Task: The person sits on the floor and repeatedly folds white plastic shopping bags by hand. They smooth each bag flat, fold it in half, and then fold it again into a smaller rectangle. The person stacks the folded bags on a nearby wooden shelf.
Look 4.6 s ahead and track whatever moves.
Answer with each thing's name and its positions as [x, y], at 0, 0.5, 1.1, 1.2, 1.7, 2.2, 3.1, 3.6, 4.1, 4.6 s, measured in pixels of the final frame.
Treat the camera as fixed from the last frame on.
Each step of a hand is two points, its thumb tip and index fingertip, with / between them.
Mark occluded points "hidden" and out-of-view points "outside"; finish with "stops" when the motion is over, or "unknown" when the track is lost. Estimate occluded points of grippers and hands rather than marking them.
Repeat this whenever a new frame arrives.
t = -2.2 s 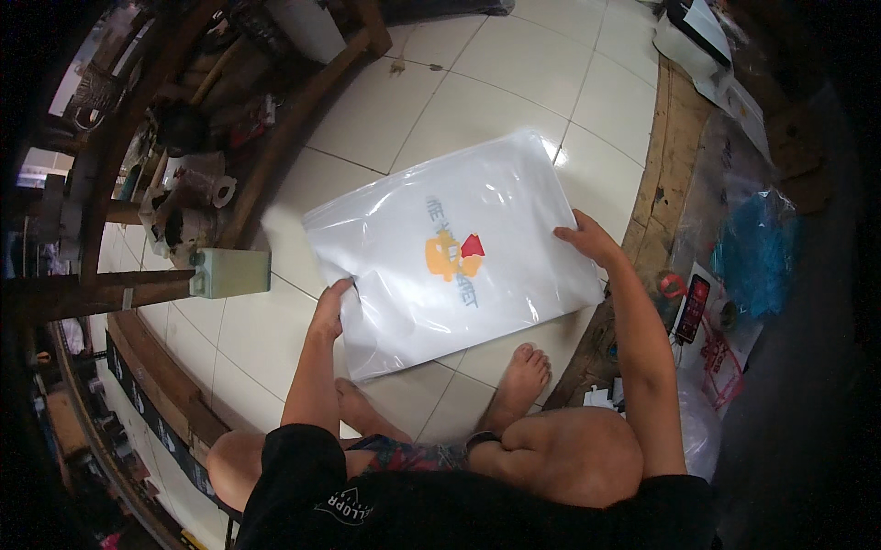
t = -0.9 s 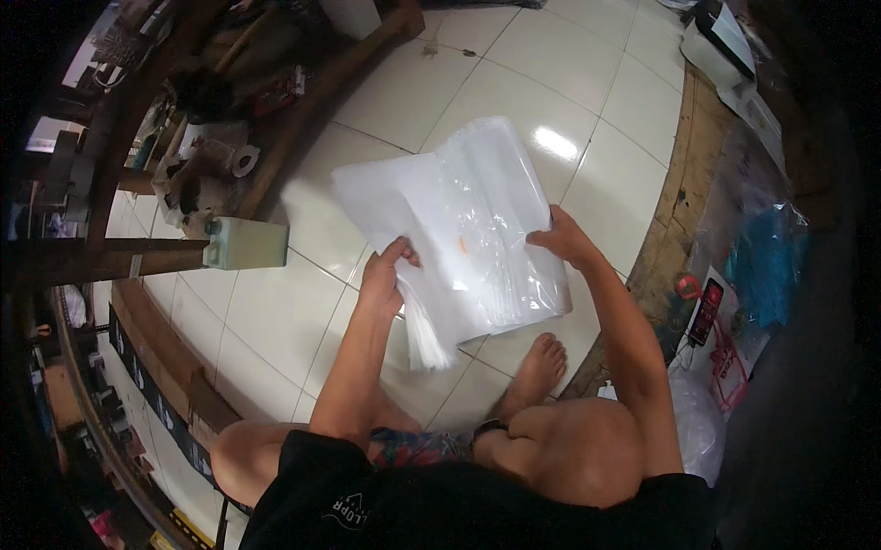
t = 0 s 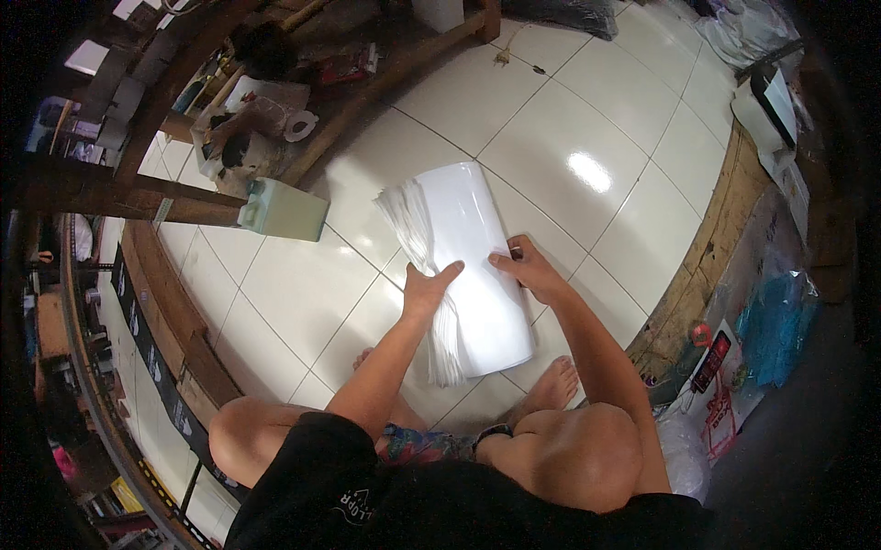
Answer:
stack of white plastic bags with logo: [464, 271] [474, 250] [511, 220] [508, 214] [515, 216] [493, 220] [525, 223] [547, 215] [550, 224] [557, 220]
left hand: [455, 266]/[433, 257] [475, 255]/[456, 236] [482, 282]/[472, 244] [488, 276]/[471, 236] [483, 267]/[464, 234] [495, 261]/[481, 229] [498, 264]/[479, 219] [503, 270]/[487, 221] [512, 272]/[489, 218] [515, 266]/[498, 219]
right hand: [491, 257]/[506, 246] [496, 244]/[510, 220] [630, 275]/[620, 199] [645, 269]/[644, 166] [402, 276]/[398, 135] [459, 231]/[477, 65] [346, 170]/[335, 36] [419, 119]/[422, 10] [388, 145]/[376, 39] [437, 86]/[460, 3]

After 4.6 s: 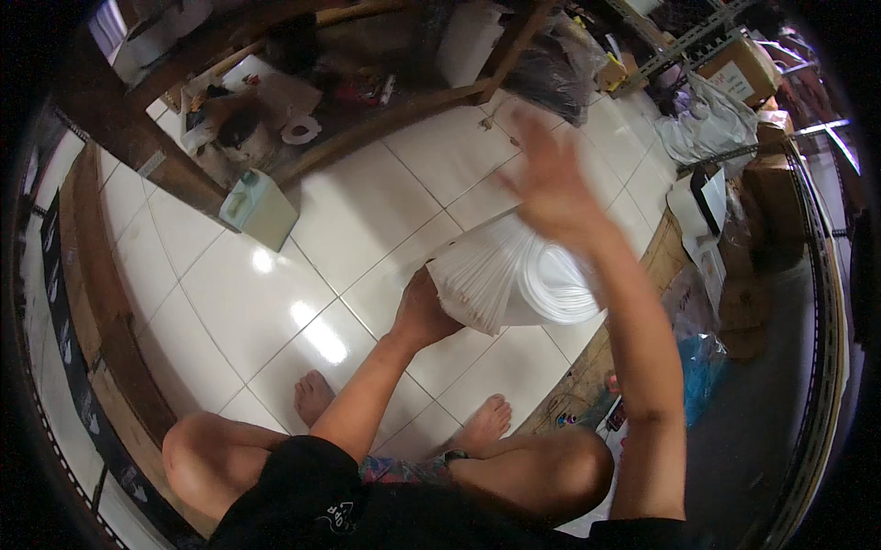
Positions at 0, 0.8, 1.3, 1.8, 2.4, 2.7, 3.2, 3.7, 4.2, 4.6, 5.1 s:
stack of white plastic bags with logo: [516, 275] [498, 261] [497, 263] [509, 266] [499, 259] [508, 265] [517, 277] [522, 272] [518, 270] [509, 264] [519, 267]
right hand: [499, 155]/[523, 89] [498, 286]/[539, 148] [486, 320]/[522, 161] [556, 240]/[600, 143] [483, 298]/[517, 144] [477, 265]/[503, 139] [481, 216]/[506, 114] [539, 198]/[573, 120] [543, 274]/[582, 162] [525, 302]/[574, 159] [570, 205]/[611, 125]

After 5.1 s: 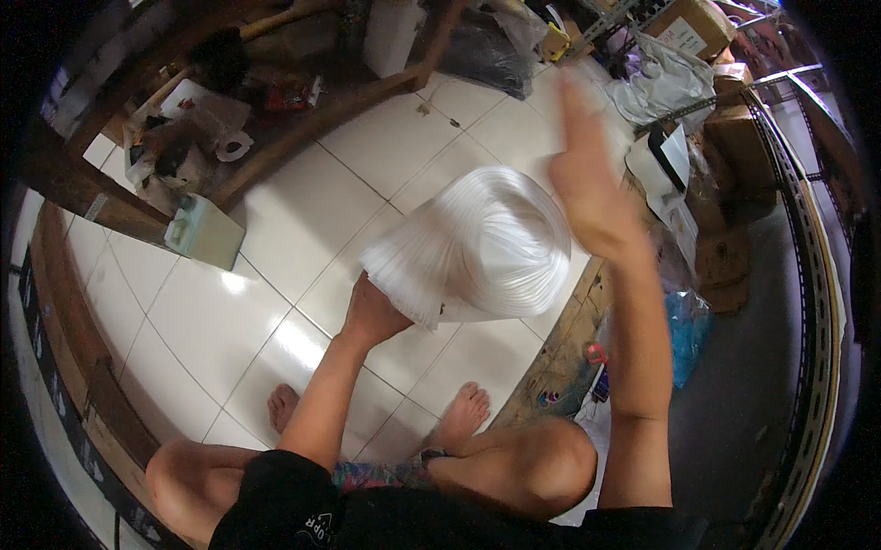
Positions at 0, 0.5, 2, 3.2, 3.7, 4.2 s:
stack of white plastic bags with logo: [468, 250] [459, 252] [411, 257] [405, 287] [424, 291] [430, 290]
left hand: [429, 305]/[418, 264] [416, 307]/[404, 275] [407, 324]/[391, 307] [318, 263]/[321, 278] [320, 264]/[320, 278] [327, 270]/[326, 278]
right hand: [496, 177]/[535, 86] [508, 150]/[541, 56] [432, 314]/[463, 286] [400, 315]/[397, 294] [475, 304]/[474, 292] [526, 283]/[531, 278]

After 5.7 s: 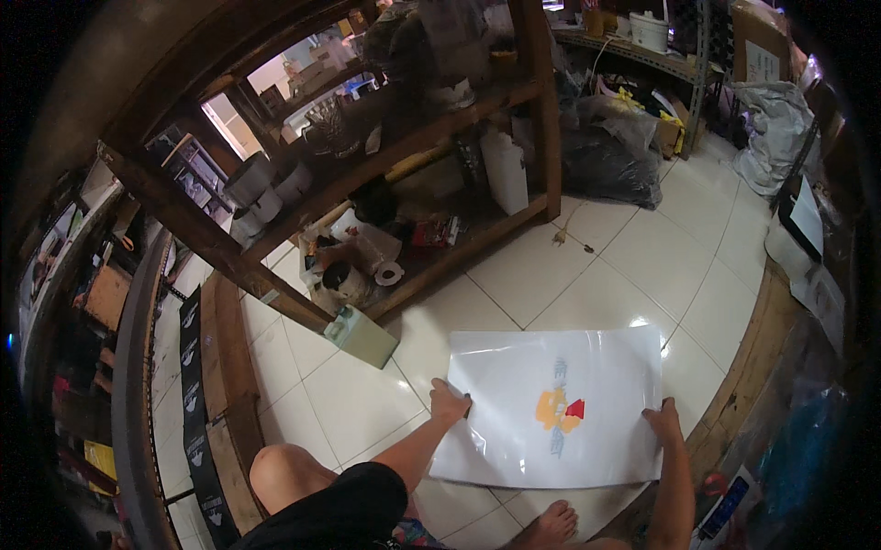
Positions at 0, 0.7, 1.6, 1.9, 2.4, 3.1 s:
stack of white plastic bags with logo: [553, 408] [556, 408] [524, 410] stops
left hand: [469, 396]/[440, 383] [454, 395]/[443, 387] [432, 396]/[412, 385] [435, 397]/[418, 387] [530, 503]/[536, 516] [533, 481]/[541, 487]
right hand: [646, 413]/[661, 403] [646, 410]/[654, 401] [623, 412]/[633, 411] [625, 413]/[636, 412] [586, 328]/[585, 309] [578, 337]/[572, 330]

